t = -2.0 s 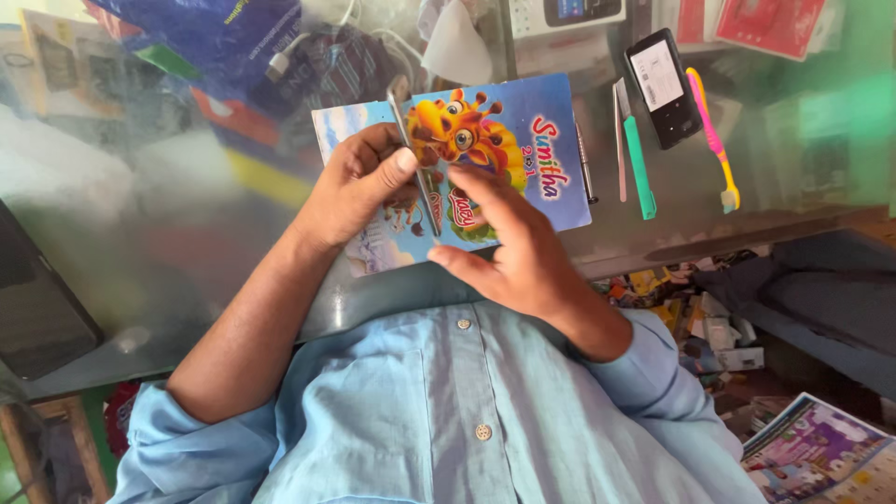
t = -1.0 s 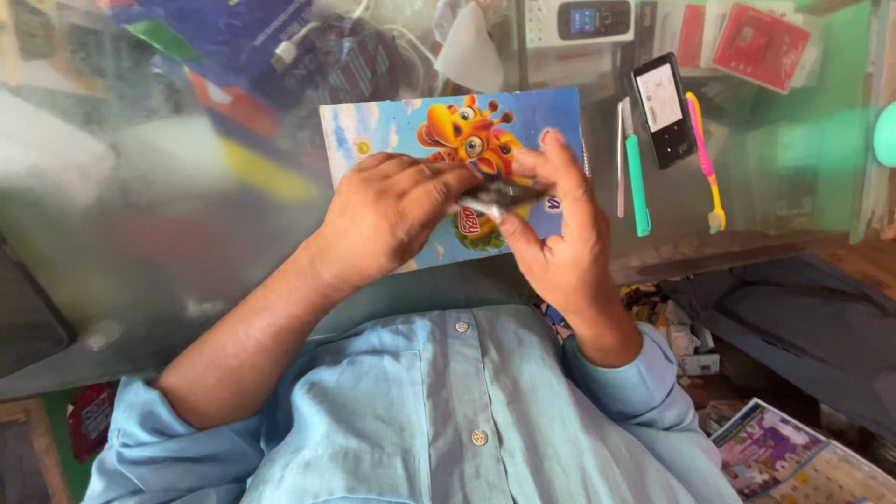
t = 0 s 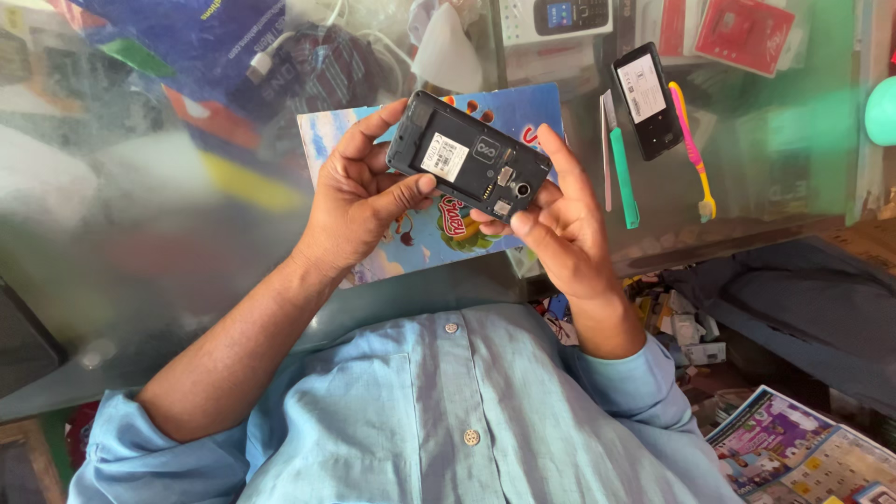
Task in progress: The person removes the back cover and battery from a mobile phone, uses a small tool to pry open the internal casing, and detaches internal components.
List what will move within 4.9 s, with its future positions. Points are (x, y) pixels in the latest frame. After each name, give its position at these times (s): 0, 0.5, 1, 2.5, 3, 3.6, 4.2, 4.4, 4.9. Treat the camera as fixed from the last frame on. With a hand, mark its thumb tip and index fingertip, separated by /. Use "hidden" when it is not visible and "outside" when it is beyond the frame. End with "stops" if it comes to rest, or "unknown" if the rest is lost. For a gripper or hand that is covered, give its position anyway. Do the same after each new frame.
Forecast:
white smartphone with open black back: (469, 158) (475, 165) (478, 177) (418, 157) (425, 163) (423, 160) (441, 169) (446, 165) (460, 165)
left hand: (425, 183)/(407, 107) (430, 184)/(422, 120) (439, 205)/(445, 161) (429, 206)/(433, 120) (434, 207)/(428, 122) (434, 204)/(437, 119) (432, 200)/(460, 164) (424, 182)/(446, 170) (432, 182)/(455, 176)
right hand: (520, 216)/(545, 131) (548, 187)/(533, 140) (549, 180)/(536, 144) (434, 233)/(429, 197) (455, 217)/(439, 184) (441, 240)/(443, 215) (474, 214)/(469, 190) (474, 200)/(492, 144) (485, 196)/(477, 166)

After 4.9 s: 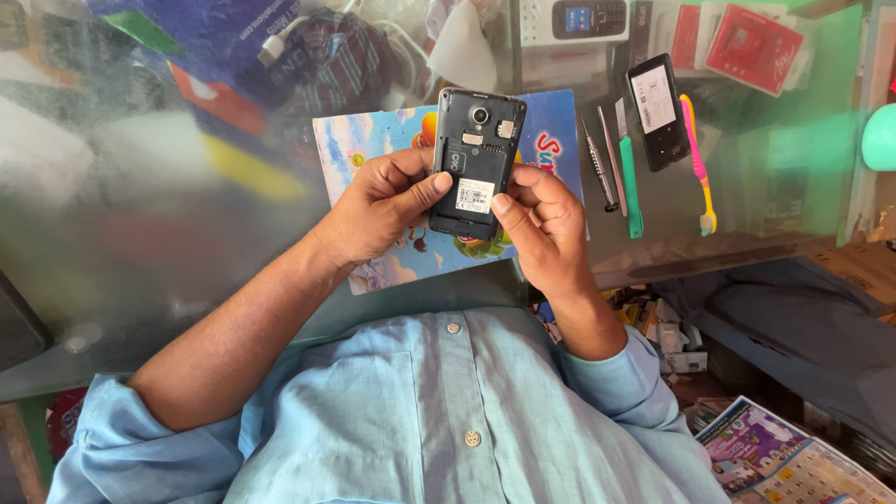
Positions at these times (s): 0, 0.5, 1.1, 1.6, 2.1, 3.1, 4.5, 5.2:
white smartphone with open black back: (475, 164) (477, 167) (475, 168) (482, 177) (475, 186) (454, 217) (437, 140) (432, 149)
green-handled blade tool: (630, 176) (630, 176) (630, 176) (630, 176) (630, 176) (639, 181) (511, 220) (564, 242)
left hand: (445, 180)/(468, 175) (443, 177)/(470, 171) (441, 175)/(471, 168) (434, 175)/(441, 128) (434, 183)/(441, 152) (466, 215)/(481, 178) (443, 143)/(388, 56) (440, 144)/(395, 85)
right hand: (498, 197)/(492, 166) (508, 197)/(499, 173) (504, 204)/(495, 181) (518, 196)/(519, 176) (503, 208)/(518, 185) (616, 162)/(626, 138) (465, 209)/(486, 184) (501, 213)/(507, 205)

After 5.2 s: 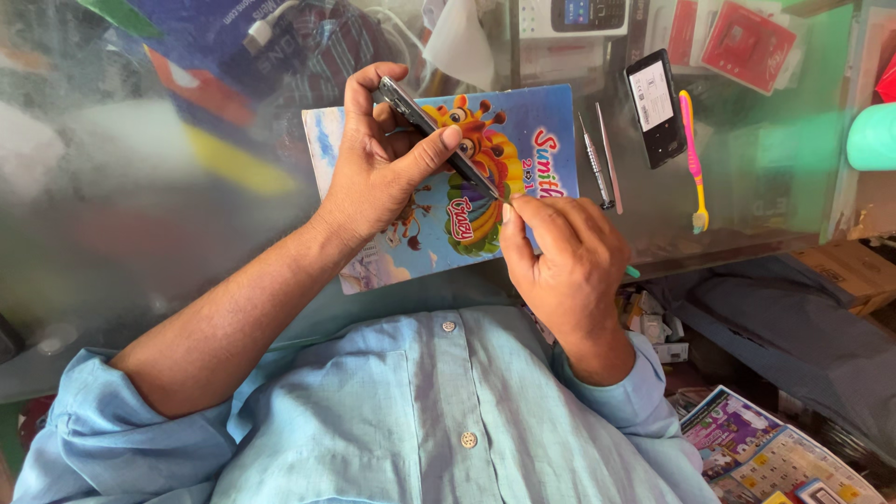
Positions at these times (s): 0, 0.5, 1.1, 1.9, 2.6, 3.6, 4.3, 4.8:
white smartphone with open black back: (441, 140) (442, 147) (446, 148) (452, 151) (442, 146) (484, 161) (486, 172) (471, 161)
green-handled blade tool: (574, 239) (587, 261) (650, 255) (675, 242) hidden (520, 196) (525, 283) (538, 280)
left hand: (451, 136)/(404, 72) (462, 144)/(402, 111) (469, 147)/(406, 110) (471, 157)/(411, 109) (446, 177)/(417, 58) (449, 159)/(477, 135) (468, 196)/(461, 99) (451, 147)/(434, 119)
right hand: (511, 208)/(519, 200) (499, 194)/(510, 192) (505, 196)/(522, 206) (520, 196)/(532, 197) (476, 222)/(486, 190) (504, 202)/(508, 205) (524, 203)/(495, 202) (532, 215)/(519, 192)

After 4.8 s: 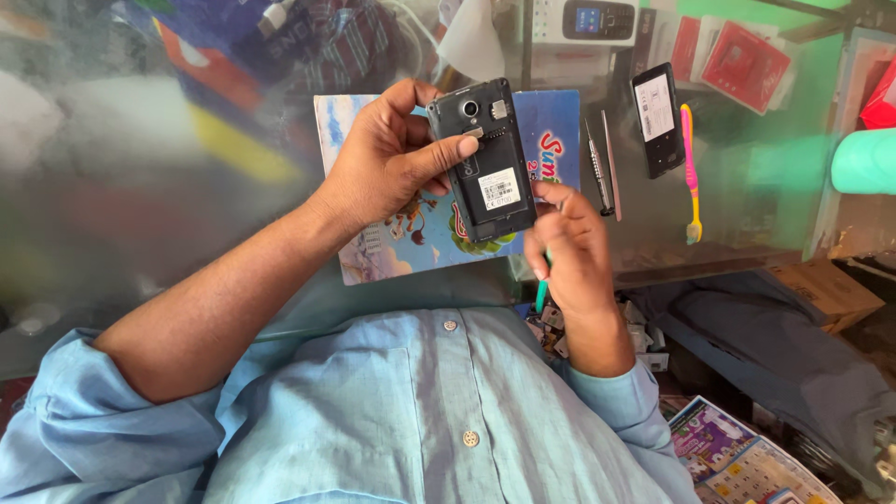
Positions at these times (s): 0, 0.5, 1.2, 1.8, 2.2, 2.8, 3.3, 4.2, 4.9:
white smartphone with open black back: (483, 160) (455, 167) (502, 161) (490, 166) (477, 164) (468, 166) (472, 172) (471, 181) (466, 172)
green-handled blade tool: (543, 280) (526, 242) (575, 198) (625, 223) (661, 241) (633, 247) (661, 236) (693, 188) (608, 245)
left hand: (465, 144)/(449, 115) (408, 90)/(512, 122) (474, 173)/(500, 164) (471, 170)/(471, 160) (476, 173)/(476, 166) (478, 176)/(480, 164) (482, 179)/(490, 169) (477, 191)/(485, 179) (479, 187)/(483, 168)
right hand: (540, 216)/(526, 193) (497, 221)/(500, 217) (527, 166)/(569, 132) (561, 190)/(570, 179) (531, 188)/(539, 179) (508, 182)/(520, 174) (514, 179)/(530, 188) (514, 184)/(527, 184) (480, 183)/(495, 177)

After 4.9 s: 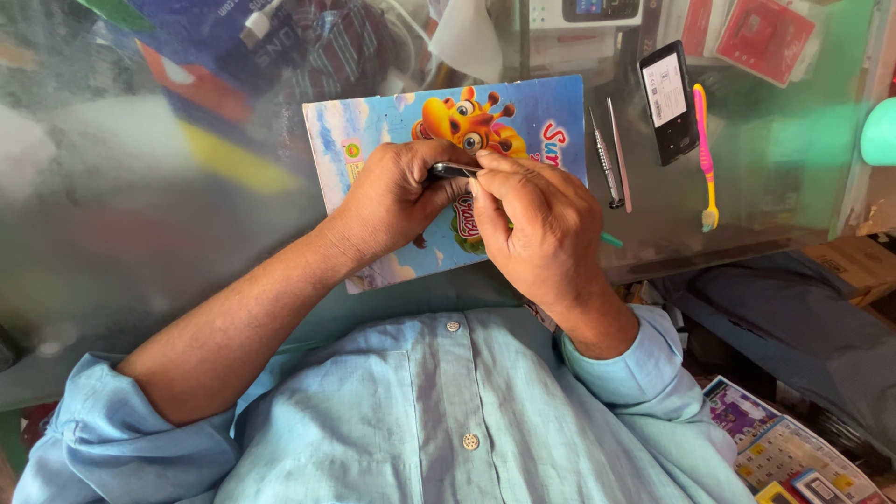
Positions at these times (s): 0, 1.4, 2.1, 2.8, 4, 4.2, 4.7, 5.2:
white smartphone with open black back: (461, 171) (471, 191) (477, 193) (471, 190) (525, 149) (536, 147) stops
green-handled blade tool: (609, 239) (686, 147) (609, 167) (620, 240) (570, 245) (575, 244) (567, 242) (567, 242)
left hand: (475, 185)/(478, 165) (468, 204)/(480, 185) (471, 205)/(480, 187) (459, 201)/(485, 177) (451, 174)/(483, 108) (454, 181)/(488, 125) stops
right hand: (474, 182)/(488, 175) (485, 189)/(519, 183) (490, 188)/(499, 176) (491, 199)/(501, 192) (581, 166)/(590, 136) (596, 161)/(602, 133) (597, 161)/(601, 136) (600, 163)/(606, 146)

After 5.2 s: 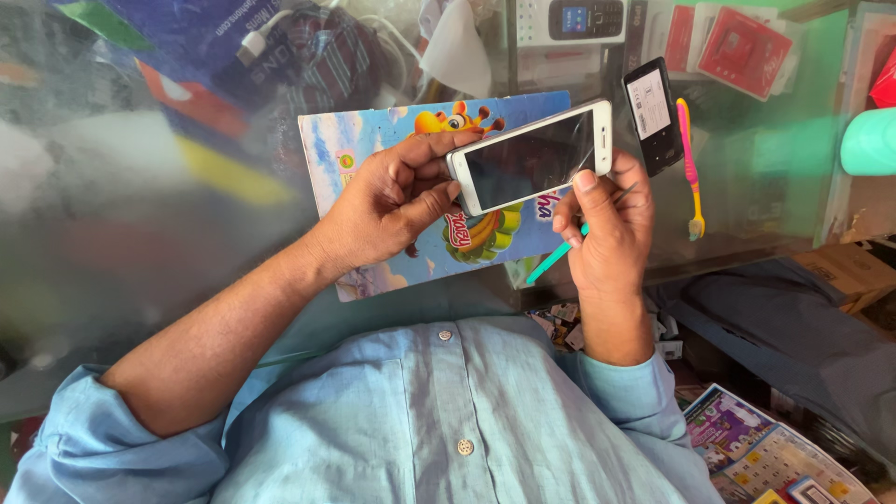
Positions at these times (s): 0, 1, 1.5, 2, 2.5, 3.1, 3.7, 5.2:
white smartphone with open black back: (531, 157) (496, 177) (476, 173) (450, 169) stops
green-handled blade tool: (557, 253) (596, 251) (635, 236) (604, 216) (598, 210) (602, 220) (628, 205) (609, 222)
left hand: (450, 194)/(474, 138) (442, 163)/(459, 148) (431, 169)/(449, 124) (436, 166)/(453, 128) (436, 164)/(447, 125) (442, 168)/(449, 139) (443, 173)/(453, 145) (446, 183)/(454, 159)
right hand: (587, 176)/(593, 159) (621, 195)/(602, 174) (509, 185)/(512, 172) (466, 169)/(471, 152) (463, 163)/(466, 149) (462, 165)/(466, 148) (466, 165)/(485, 175) (467, 180)/(462, 161)

